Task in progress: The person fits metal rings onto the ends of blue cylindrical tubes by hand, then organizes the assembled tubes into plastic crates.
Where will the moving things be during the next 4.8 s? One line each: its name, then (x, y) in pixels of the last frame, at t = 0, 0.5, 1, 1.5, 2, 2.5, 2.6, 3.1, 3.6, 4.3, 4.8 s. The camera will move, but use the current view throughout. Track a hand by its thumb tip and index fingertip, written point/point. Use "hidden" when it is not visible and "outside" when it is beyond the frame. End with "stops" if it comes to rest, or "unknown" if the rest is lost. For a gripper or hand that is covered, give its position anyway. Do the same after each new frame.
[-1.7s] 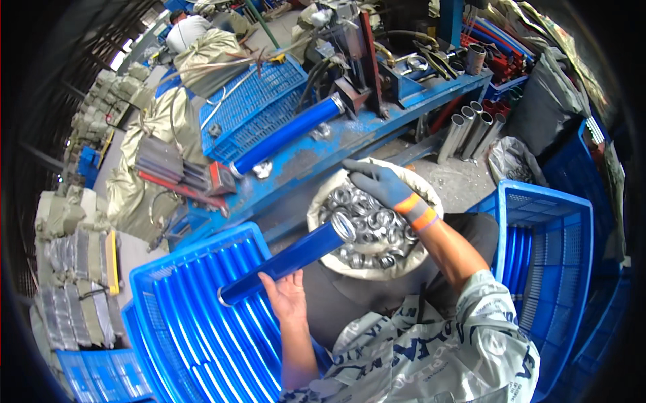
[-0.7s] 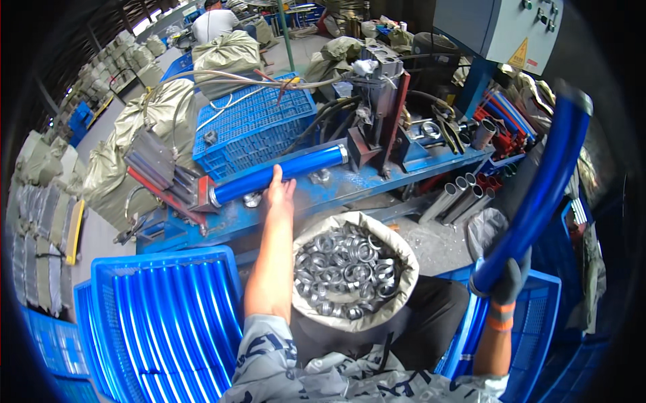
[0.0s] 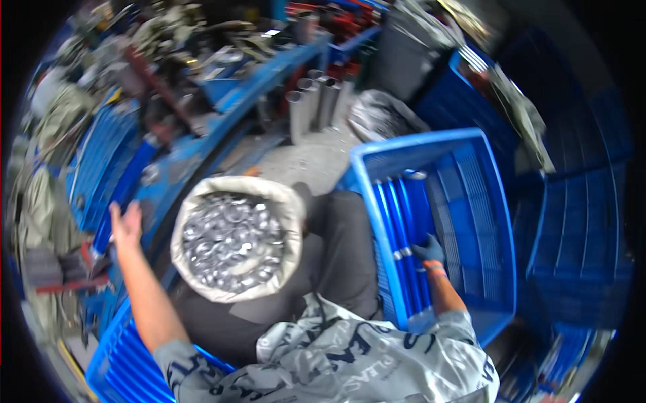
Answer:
blue metal tube: (421, 217) (405, 219) hidden hidden hidden hidden hidden hidden hidden hidden hidden
blue metal tube: hidden hidden hidden hidden hidden (133, 345) (166, 310) (217, 321) (223, 324) (165, 341) (210, 320)
silver metal ring: hidden hidden hidden hidden hidden (259, 241) (257, 251) (262, 271) (259, 274) (92, 359) (159, 378)
left hand: (126, 203)/(141, 206) (152, 316)/(158, 320) (205, 352)/(195, 360) (186, 342)/(169, 348) (164, 370)/(154, 385) (155, 353)/(139, 349) (179, 341)/(156, 328) (208, 356)/(192, 330) (216, 353)/(199, 328) (186, 353)/(168, 332) (191, 338)/(190, 323)
right hand: (421, 250)/(431, 238) (403, 244)/(409, 237) (397, 173)/(396, 167) (273, 237)/(255, 209) (283, 229)/(279, 222) (275, 228)/(250, 230) (271, 245)/(248, 228) (271, 291)/(245, 241) (268, 279)/(244, 255) (284, 242)/(275, 229) (258, 276)/(250, 274)

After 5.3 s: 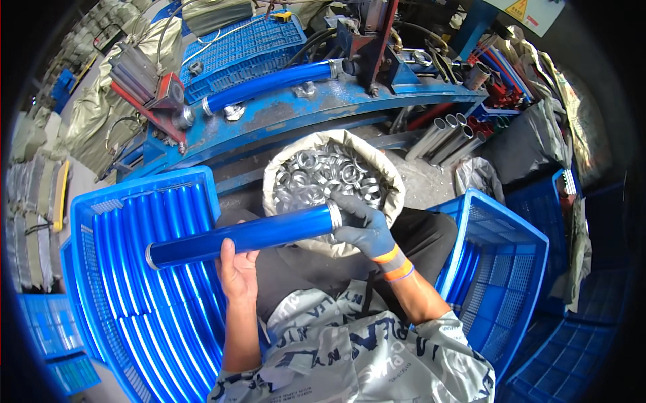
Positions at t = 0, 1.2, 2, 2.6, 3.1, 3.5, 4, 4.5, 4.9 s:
blue metal tube: (270, 83) (230, 44) (468, 99) (510, 276) (458, 263) (450, 257) hidden hidden hidden
blue metal tube: (245, 237) (222, 186) (266, 77) (271, 75) (265, 78) stops
blue metal tube: hidden hidden hidden hidden hidden hidden hidden (183, 250) (206, 192)
silver metal ring: (150, 256) (140, 202) (202, 96) hidden hidden hidden hidden hidden (204, 102)
silver metal ring: (334, 217) (297, 157) (330, 64) hidden hidden hidden (328, 63) stops
left hand: (229, 241)/(228, 227) (213, 195)/(213, 188) (263, 73)/(265, 86) (258, 72)/(264, 75) (179, 194)/(169, 198) (204, 253)/(183, 251) (210, 249)/(186, 249) (197, 251)/(177, 250) (216, 222)/(191, 204)
right hand: (336, 236)/(334, 194) (278, 60)/(277, 36) (440, 156)/(437, 135) (491, 283)/(502, 275) (448, 285)/(455, 285) (448, 258)/(450, 256) (360, 202)/(362, 172) (339, 194)/(339, 182) (345, 189)/(344, 183)

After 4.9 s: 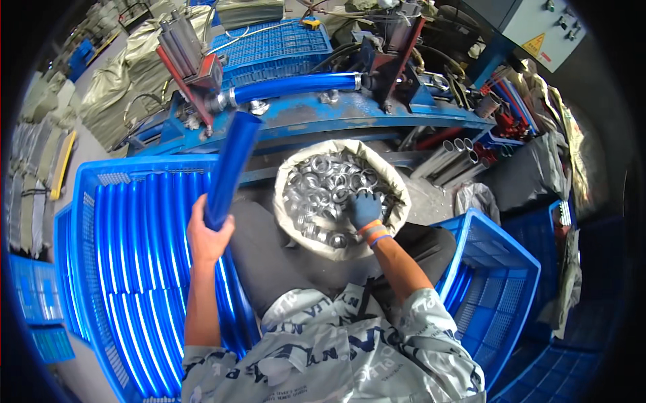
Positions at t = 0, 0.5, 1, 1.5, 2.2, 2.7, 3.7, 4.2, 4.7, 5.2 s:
blue metal tube: (295, 86) (295, 86) (295, 86) (295, 86) (295, 86) (295, 86) (297, 42) (523, 224) (466, 288) (456, 291)
blue metal tube: (224, 186) (289, 214) (297, 233) (290, 232) (238, 230) (254, 219) (268, 155) (290, 84) stops
silver metal ring: (231, 97) (231, 97) (231, 97) (231, 97) (231, 97) (231, 97) (230, 2) hidden hidden hidden
silver metal ring: hidden (369, 200) (387, 206) (368, 205) (153, 229) (167, 226) (187, 156) (226, 93) hidden hidden
silver metal ring: hidden hidden hidden hidden (337, 201) (335, 202) (348, 131) (356, 74) hidden hidden
left hand: (230, 218)/(207, 195) (273, 239)/(268, 212) (270, 252)/(272, 226) (268, 251)/(271, 225) (229, 231)/(233, 218) (241, 221)/(248, 210) (257, 155)/(259, 154) (288, 76)/(289, 88) (247, 125)/(249, 126) (205, 233)/(198, 231)
right hand: (355, 206)/(355, 200) (380, 208)/(371, 195) (377, 221)/(370, 206) (364, 221)/(359, 202) (344, 204)/(339, 200) (336, 220)/(336, 191) (352, 86)/(361, 54) (502, 266)/(518, 256) (453, 322)/(468, 320) (451, 305)/(461, 300)

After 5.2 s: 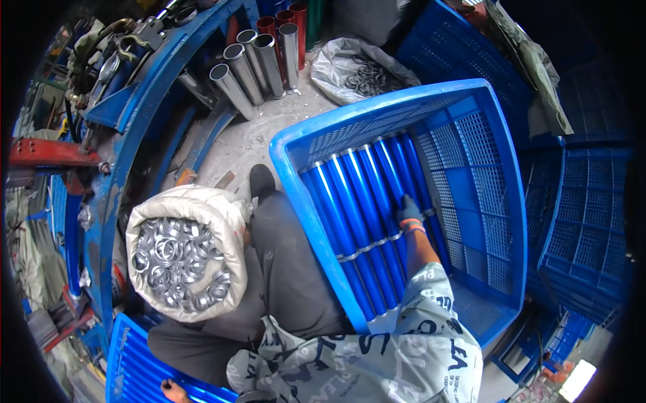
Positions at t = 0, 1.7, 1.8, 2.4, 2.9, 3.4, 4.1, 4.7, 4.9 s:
silver metal ring: hidden hidden hidden hidden (161, 314) (151, 348) (153, 341) (154, 347) (157, 346)
left hand: (173, 372)/(170, 373) (175, 370)/(163, 375) (172, 375)/(160, 381) (158, 393)/(153, 401) (161, 393)/(139, 384) outside/(149, 393) (170, 399)/(147, 387) stops
right hand: (406, 203)/(414, 187) (183, 270)/(160, 246) (187, 267)/(162, 244) (191, 260)/(182, 247) (158, 308)/(152, 299) (165, 362)/(143, 333) (166, 354)/(145, 330) (166, 360)/(146, 336) (170, 360)/(148, 335)

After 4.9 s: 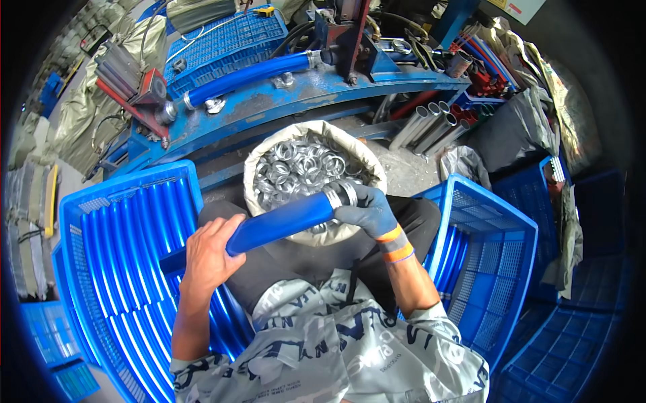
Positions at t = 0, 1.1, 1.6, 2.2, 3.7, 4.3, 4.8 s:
blue metal tube: (248, 77) (248, 77) (248, 77) (257, 69) (468, 270) (452, 261) hidden
blue metal tube: (257, 232) (233, 218) (214, 204) (192, 186) (246, 70) stops
silver metal ring: (188, 101) (188, 101) (188, 101) (202, 89) (484, 237) hidden hidden
silver metal ring: (311, 60) (311, 60) (311, 60) (323, 48) hidden hidden hidden
silver metal ring: (333, 198) (126, 240) (131, 238) (132, 235) hidden hidden hidden
silver metal ring: (348, 192) (331, 199) (296, 184) (279, 156) hidden hidden hidden
left hand: (241, 252)/(242, 216) (200, 228)/(209, 205) (187, 214)/(199, 196) (169, 206)/(180, 193) (407, 196)/(410, 185) (453, 275)/(452, 269) (451, 279)/(450, 269)
right hand: (336, 216)/(329, 187) (340, 211)/(335, 173) (304, 188)/(294, 159) (277, 63)/(274, 45) (456, 288)/(468, 290) (448, 271)/(458, 269) (487, 190)/(490, 180)

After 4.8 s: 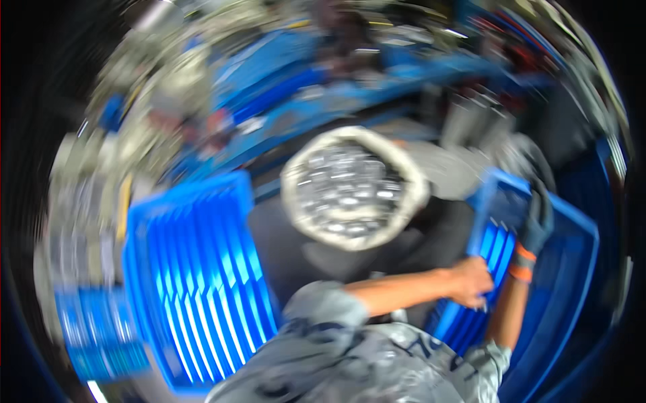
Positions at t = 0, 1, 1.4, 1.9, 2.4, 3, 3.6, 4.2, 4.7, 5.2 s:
blue metal tube: hidden (202, 252) (222, 205) (266, 214) (255, 228) (264, 227) (228, 226) (249, 229) stops
silver metal ring: hidden hidden hidden (341, 181) (328, 197) (334, 191) (150, 220) (184, 243) (181, 246) (176, 250)
silver metal ring: hidden hidden hidden hidden hidden hidden hidden (339, 202) (324, 205) (318, 205)
left hand: (483, 303)/(483, 291) (215, 245)/(200, 248) (229, 230)/(211, 215) (251, 239)/(244, 215) (239, 247)/(236, 220) (251, 244)/(246, 218) (235, 232)/(232, 211) (226, 233)/(237, 221) stops
right hand: (531, 197)/(534, 185) (373, 192)/(376, 185) (379, 187)/(381, 181) (359, 183)/(346, 183) (325, 224)/(330, 172) (335, 205)/(335, 170) (376, 212)/(378, 209) (354, 191)/(337, 189) (332, 211)/(331, 210) (317, 229)/(319, 187)

